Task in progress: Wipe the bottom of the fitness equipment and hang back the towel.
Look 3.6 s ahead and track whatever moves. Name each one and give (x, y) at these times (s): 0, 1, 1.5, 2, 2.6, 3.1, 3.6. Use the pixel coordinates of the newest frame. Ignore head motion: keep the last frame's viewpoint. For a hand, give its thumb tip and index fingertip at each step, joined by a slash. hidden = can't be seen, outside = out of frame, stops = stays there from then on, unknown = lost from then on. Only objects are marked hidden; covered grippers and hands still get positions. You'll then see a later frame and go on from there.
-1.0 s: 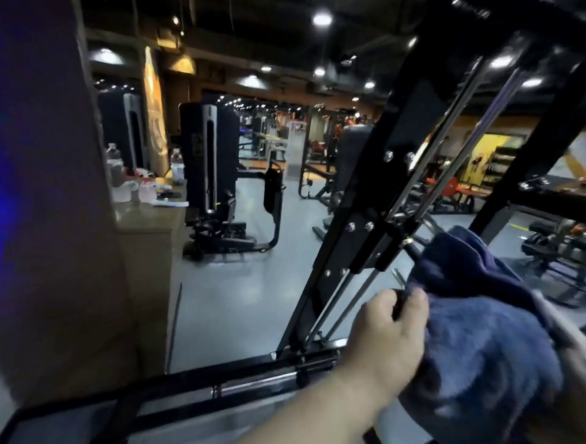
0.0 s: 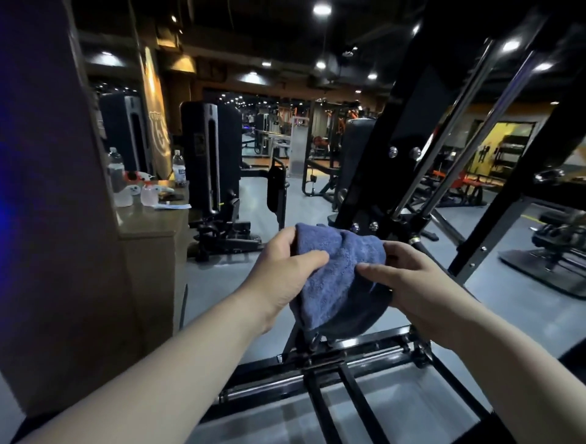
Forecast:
blue towel: (341, 279) (338, 159) (378, 108) (392, 82) (406, 70) (367, 150) (367, 215)
left hand: (325, 255)/(326, 239) (324, 100)/(306, 111) (384, 74)/(365, 64) (407, 96)/(404, 68) (403, 95)/(412, 64) (373, 167)/(373, 151) (357, 223)/(367, 220)
right hand: (359, 268)/(361, 251) (416, 102)/(405, 72) (449, 59)/(433, 38) (417, 57)/(417, 25) (446, 2)/outside (394, 89)/(405, 65) (377, 137)/(383, 120)

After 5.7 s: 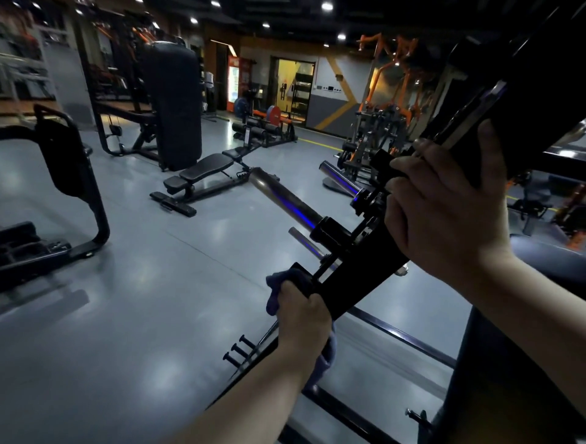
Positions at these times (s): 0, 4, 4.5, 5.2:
blue towel: (298, 307) (389, 168) (393, 200) (357, 228)
left hand: (312, 301)/(308, 295) (436, 151)/(469, 154) (357, 212)/(372, 198) (309, 247)/(317, 254)
right hand: (401, 194)/(410, 194) (414, 108)/(439, 76) (421, 184)/(430, 143) (344, 262)/(356, 235)

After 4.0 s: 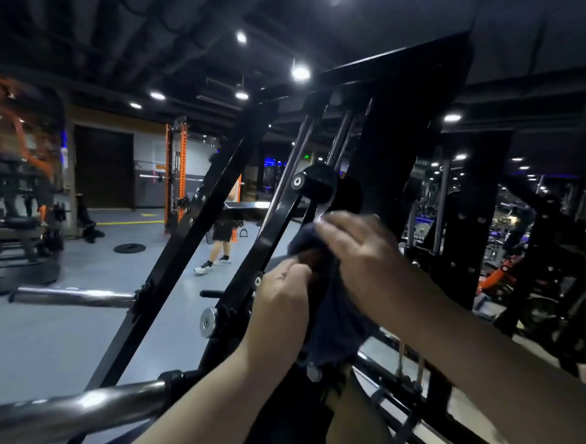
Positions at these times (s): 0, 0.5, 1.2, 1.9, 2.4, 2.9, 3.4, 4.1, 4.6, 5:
blue towel: (330, 307) (310, 324) (250, 369) outside (222, 443) outside outside outside outside (251, 358)
left hand: (369, 281)/(389, 276) (284, 360)/(302, 337) outside outside outside outside outside/(77, 413) outside/(89, 393) outside/(83, 394) outside/(74, 416)
right hand: (333, 251)/(319, 216) (328, 299)/(313, 262) (273, 419)/(259, 377) outside outside outside/(234, 410) outside/(228, 436) outside/(224, 443) outside/(233, 428) (280, 352)/(281, 316)

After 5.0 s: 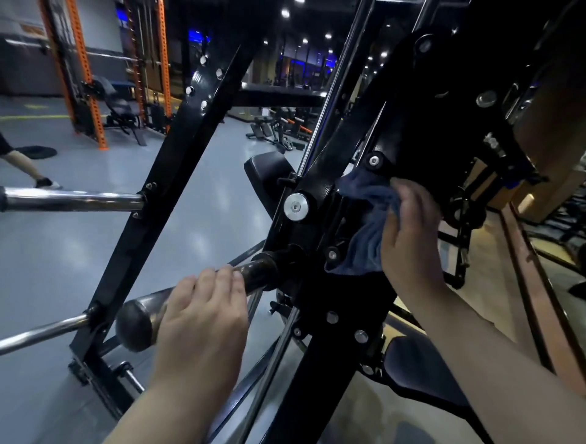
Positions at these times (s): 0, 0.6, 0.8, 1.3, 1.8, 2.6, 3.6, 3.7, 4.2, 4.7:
blue towel: (364, 224) (349, 288) (340, 343) (307, 353) (379, 402) (331, 420) (264, 363) (261, 345) (243, 283) (241, 291)
left hand: (204, 333)/(214, 287) (314, 313)/(313, 305) (310, 318)/(311, 338) (298, 302)/(318, 319) (297, 342)/(297, 320) (294, 359)/(274, 283) (251, 311)/(260, 321) (238, 274)/(240, 292) (211, 265)/(217, 277) (212, 262)/(227, 265)
right hand: (397, 216)/(396, 186) (362, 310)/(352, 273) (350, 318)/(337, 299) (333, 340)/(324, 319) (381, 277)/(361, 295) (356, 358)/(373, 291) (296, 410)/(281, 365) (285, 359)/(276, 335) (251, 277)/(244, 290) (258, 296)/(246, 301)

